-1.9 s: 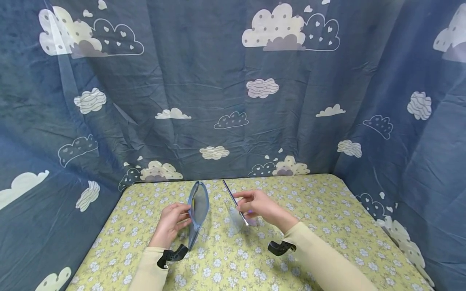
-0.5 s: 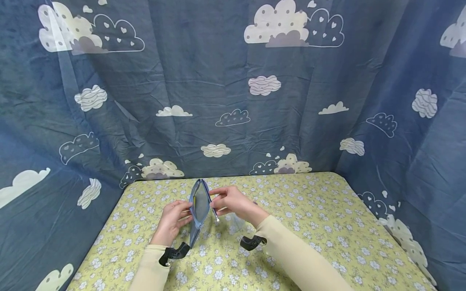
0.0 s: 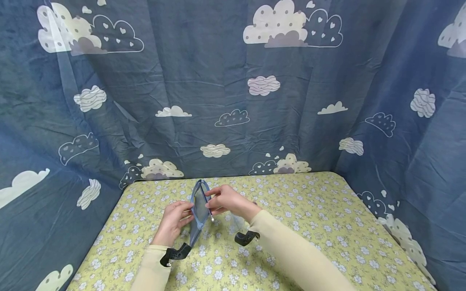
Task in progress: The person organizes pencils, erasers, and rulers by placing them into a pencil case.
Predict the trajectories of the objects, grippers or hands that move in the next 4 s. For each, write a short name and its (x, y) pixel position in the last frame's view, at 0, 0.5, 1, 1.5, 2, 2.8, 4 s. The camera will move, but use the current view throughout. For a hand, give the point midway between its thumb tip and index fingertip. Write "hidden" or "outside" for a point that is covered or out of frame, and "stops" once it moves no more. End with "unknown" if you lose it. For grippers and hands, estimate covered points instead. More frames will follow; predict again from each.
right hand: (213, 199) (211, 199) (210, 201) (210, 201) (210, 202) (222, 193) (261, 196)

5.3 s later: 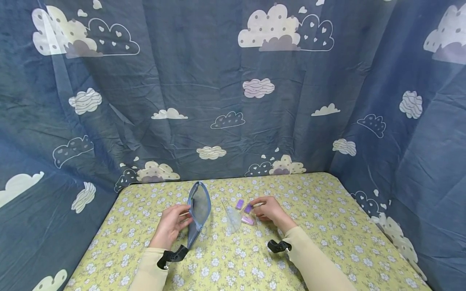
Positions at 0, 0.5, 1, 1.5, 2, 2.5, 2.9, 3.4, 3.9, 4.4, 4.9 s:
small clear plastic ruler: hidden hidden hidden (258, 217) (257, 216) (255, 214) (250, 211) (245, 206) (239, 201) (232, 196) (225, 191)
right hand: (258, 206) (258, 208) (258, 208) (258, 208) (258, 208) (258, 206) (258, 204) (253, 200) (247, 195) (241, 191) (233, 187)

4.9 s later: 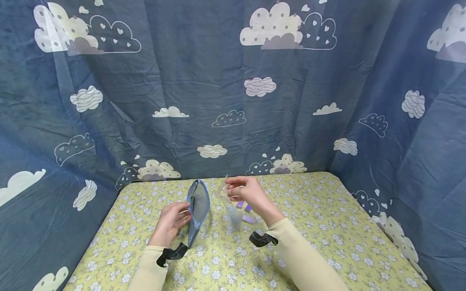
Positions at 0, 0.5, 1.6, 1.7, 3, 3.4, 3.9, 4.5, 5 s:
small clear plastic ruler: (226, 190) (218, 188) (206, 195) (204, 196) (201, 204) hidden hidden hidden hidden
right hand: (234, 186) (227, 184) (214, 192) (213, 194) (211, 197) (215, 192) (225, 191) (237, 201) (241, 206)

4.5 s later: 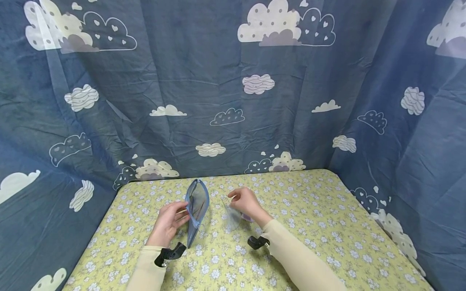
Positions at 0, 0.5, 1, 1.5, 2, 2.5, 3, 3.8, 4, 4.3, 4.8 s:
right hand: (236, 200) (240, 205) (239, 208) (239, 210) (238, 211) (238, 212) (239, 213) (239, 211) stops

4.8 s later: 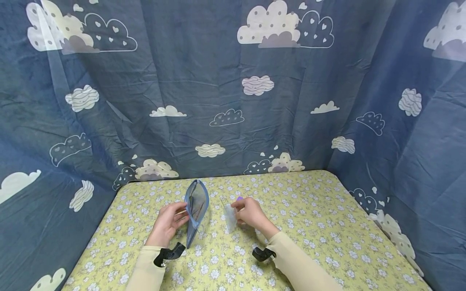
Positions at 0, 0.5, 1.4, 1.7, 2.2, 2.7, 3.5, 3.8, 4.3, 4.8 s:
translucent triangle ruler: (230, 217) (230, 217) (231, 212) (231, 209) (228, 204) (226, 198) (217, 194) (213, 191) (206, 191) (202, 196)
right hand: (241, 210) (240, 208) (240, 203) (240, 202) (239, 197) (235, 190) (227, 186) (224, 183) (216, 184) (212, 190)

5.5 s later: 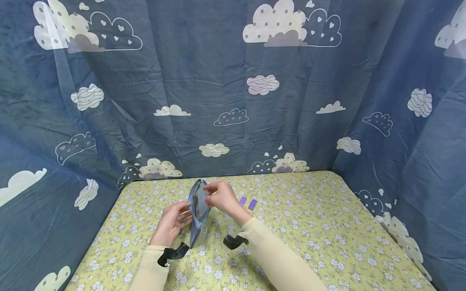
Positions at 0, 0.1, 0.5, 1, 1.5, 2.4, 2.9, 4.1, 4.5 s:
right hand: (212, 193) (211, 193) (211, 194) (214, 188) (227, 185) (240, 201) (241, 206) stops

